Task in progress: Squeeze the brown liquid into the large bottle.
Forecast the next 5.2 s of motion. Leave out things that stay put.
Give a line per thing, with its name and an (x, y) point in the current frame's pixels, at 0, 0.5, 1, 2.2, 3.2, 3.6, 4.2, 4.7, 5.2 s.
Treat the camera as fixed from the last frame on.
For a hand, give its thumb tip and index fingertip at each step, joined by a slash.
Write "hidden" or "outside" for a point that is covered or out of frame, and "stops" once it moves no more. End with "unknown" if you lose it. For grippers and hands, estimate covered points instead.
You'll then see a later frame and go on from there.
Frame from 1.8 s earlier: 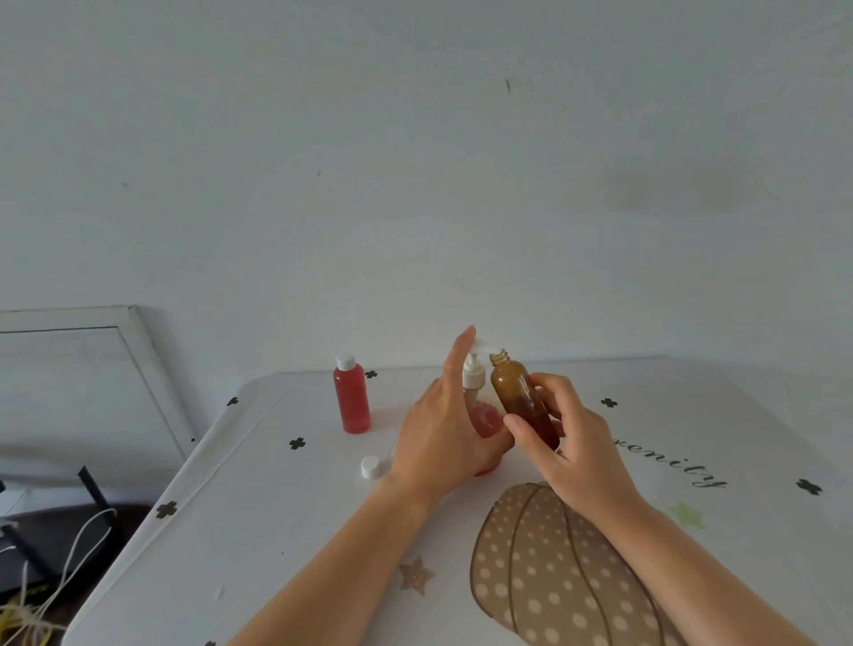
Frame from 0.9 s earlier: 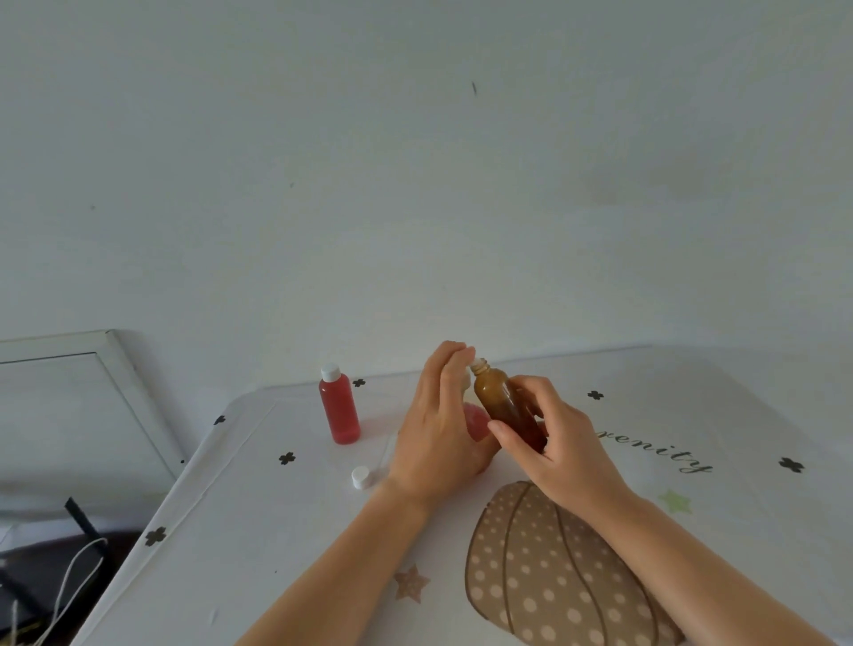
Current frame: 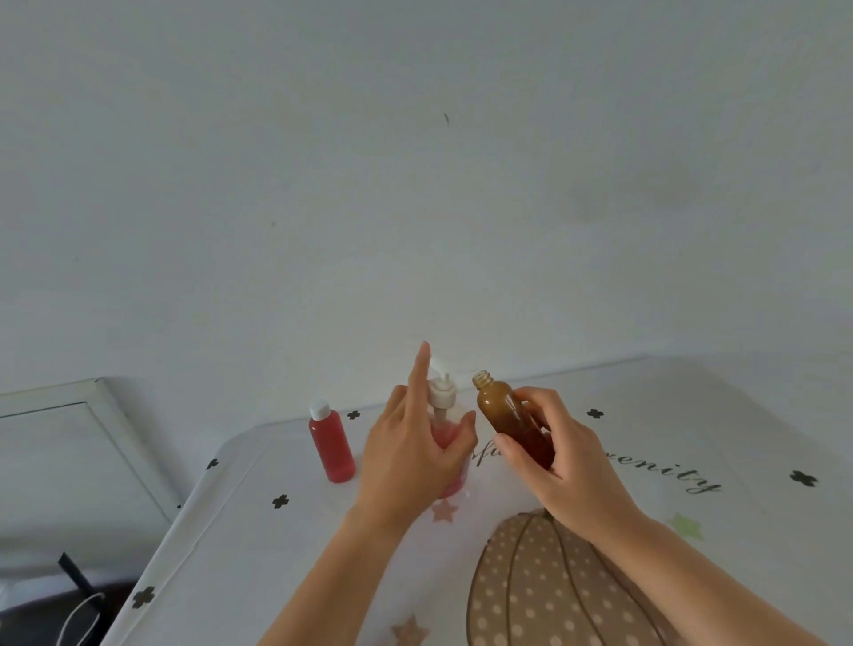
small amber bottle: (514, 421) (512, 402) (520, 393) (506, 390) (505, 388) (503, 388) (518, 388) stops
large clear pump bottle of red liquid: (445, 440) (430, 428) (443, 425) (446, 431) (445, 429) (444, 428) (456, 431) (453, 425) (453, 423)
left hand: (471, 414)/(419, 337) (451, 402)/(446, 343) (479, 391)/(477, 343) (461, 375)/(466, 348) (462, 373)/(466, 340) (462, 371)/(464, 335) (480, 341)/(480, 355) (474, 346)/(479, 362) (477, 339)/(481, 361)
right hand: (496, 441)/(504, 407) (497, 416)/(502, 392) (508, 409)/(508, 387) (499, 405)/(494, 373) (498, 400)/(493, 368) (495, 399)/(491, 369) (508, 396)/(507, 370) stops

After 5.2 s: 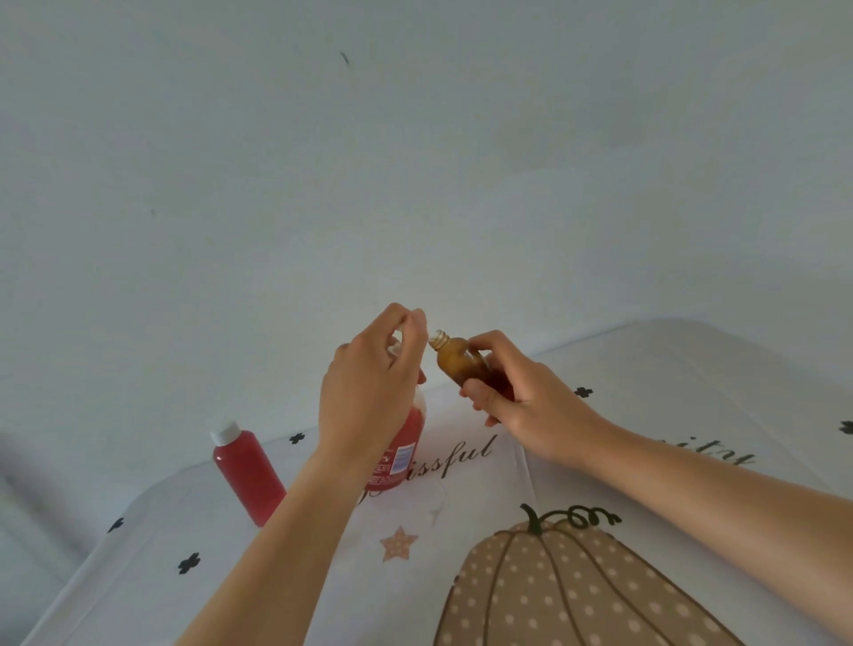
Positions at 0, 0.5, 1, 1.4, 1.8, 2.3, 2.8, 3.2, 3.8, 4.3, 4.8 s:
small amber bottle: (473, 373) (476, 368) (470, 366) (469, 368) (470, 368) (467, 379) (467, 377) (470, 370) (469, 375) (459, 392) (455, 391)
left hand: (412, 311)/(424, 340) (418, 309)/(433, 357) (411, 324)/(408, 347) (406, 318)/(413, 368) (408, 311)/(412, 367) (395, 333)/(408, 374) (395, 325)/(409, 370) (408, 315)/(417, 342) (410, 346)/(403, 310) (390, 342)/(399, 364) (387, 340)/(398, 365)
right hand: (464, 384)/(462, 355) (462, 380)/(461, 348) (456, 378)/(455, 349) (456, 381)/(455, 350) (458, 381)/(457, 350) (455, 389)/(452, 362) (458, 387)/(452, 360) (459, 380)/(454, 350) (454, 386)/(440, 317) (449, 402)/(419, 336) (440, 405)/(413, 338)

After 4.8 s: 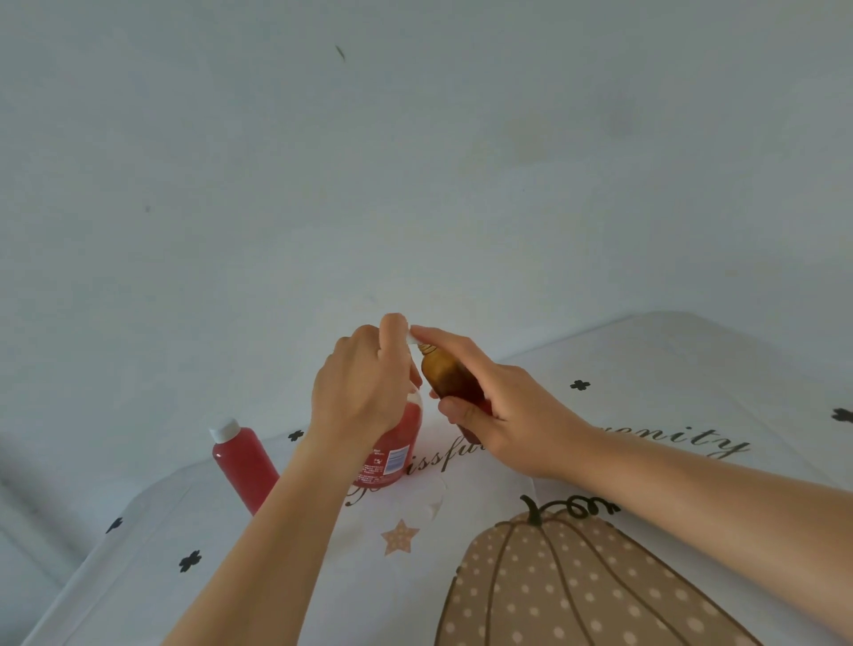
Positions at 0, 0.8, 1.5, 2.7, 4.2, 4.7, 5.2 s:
left hand: (386, 335)/(398, 360) (388, 338)/(399, 359) (381, 344)/(388, 361) (386, 322)/(408, 373) (419, 320)/(416, 334) (398, 336)/(402, 330) (419, 339)/(422, 302)
right hand: (440, 399)/(413, 333) (442, 403)/(416, 334) (443, 405)/(418, 335) (446, 398)/(418, 326) (449, 381)/(426, 319) (447, 385)/(421, 323) (451, 382)/(429, 315)

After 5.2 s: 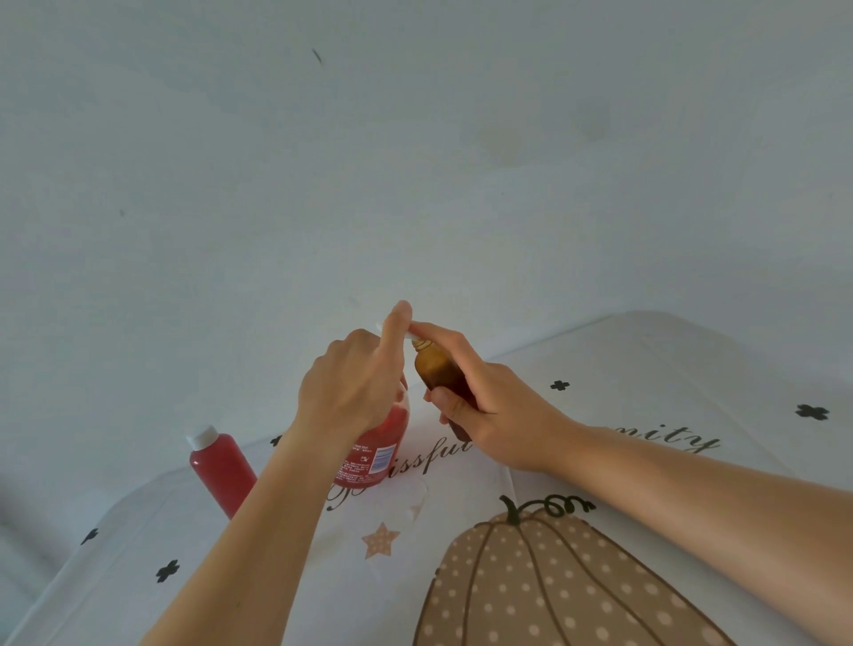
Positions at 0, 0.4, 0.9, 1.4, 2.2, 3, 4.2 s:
left hand: (399, 342)/(402, 305) (394, 344)/(400, 310) (385, 356)/(384, 328) (383, 343)/(386, 350) (389, 355)/(388, 332) (395, 351)/(396, 310) (393, 352)/(392, 312)

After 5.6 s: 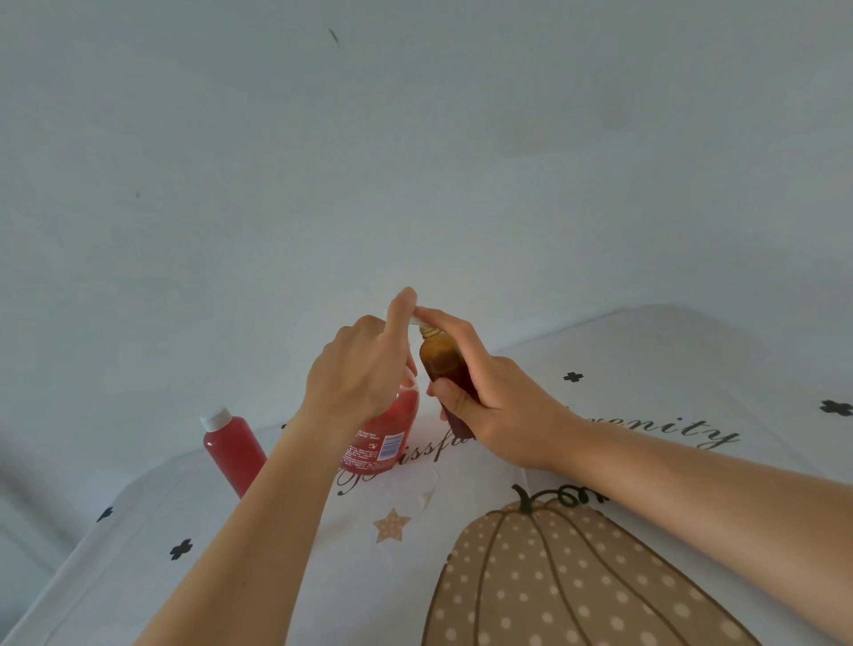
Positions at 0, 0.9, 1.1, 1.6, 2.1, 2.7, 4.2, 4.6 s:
left hand: (404, 330)/(405, 296) (394, 316)/(401, 332) (392, 334)/(390, 320) (394, 327)/(397, 329) (398, 321)/(401, 309) (401, 335)/(399, 311) (401, 334)/(399, 318) (408, 318)/(409, 318)

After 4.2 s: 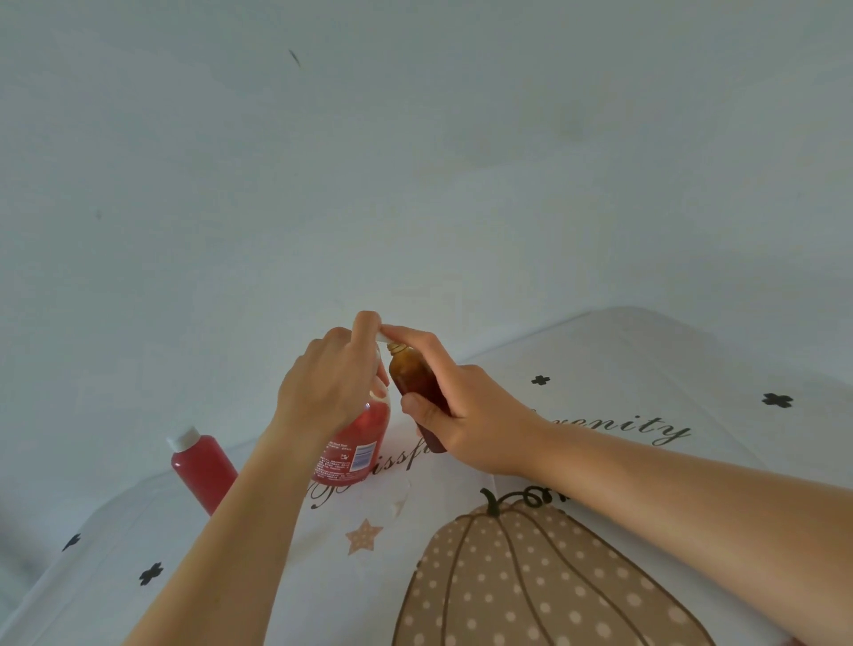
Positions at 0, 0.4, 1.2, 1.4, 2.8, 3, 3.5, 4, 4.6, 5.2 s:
left hand: (369, 346)/(368, 330) (375, 330)/(378, 330) (369, 330)/(372, 348) (364, 330)/(367, 333) (362, 328)/(380, 363) (366, 323)/(390, 357) (362, 311)/(387, 353) (361, 343)/(367, 339) (353, 342)/(355, 347) (351, 330)/(362, 353)
right hand: (405, 391)/(384, 323) (405, 384)/(383, 314) (400, 384)/(373, 323) (401, 386)/(377, 324) (398, 389)/(377, 322) (401, 387)/(379, 317) (393, 385)/(372, 316) (387, 389)/(366, 320) (391, 391)/(368, 327) (389, 390)/(371, 327)

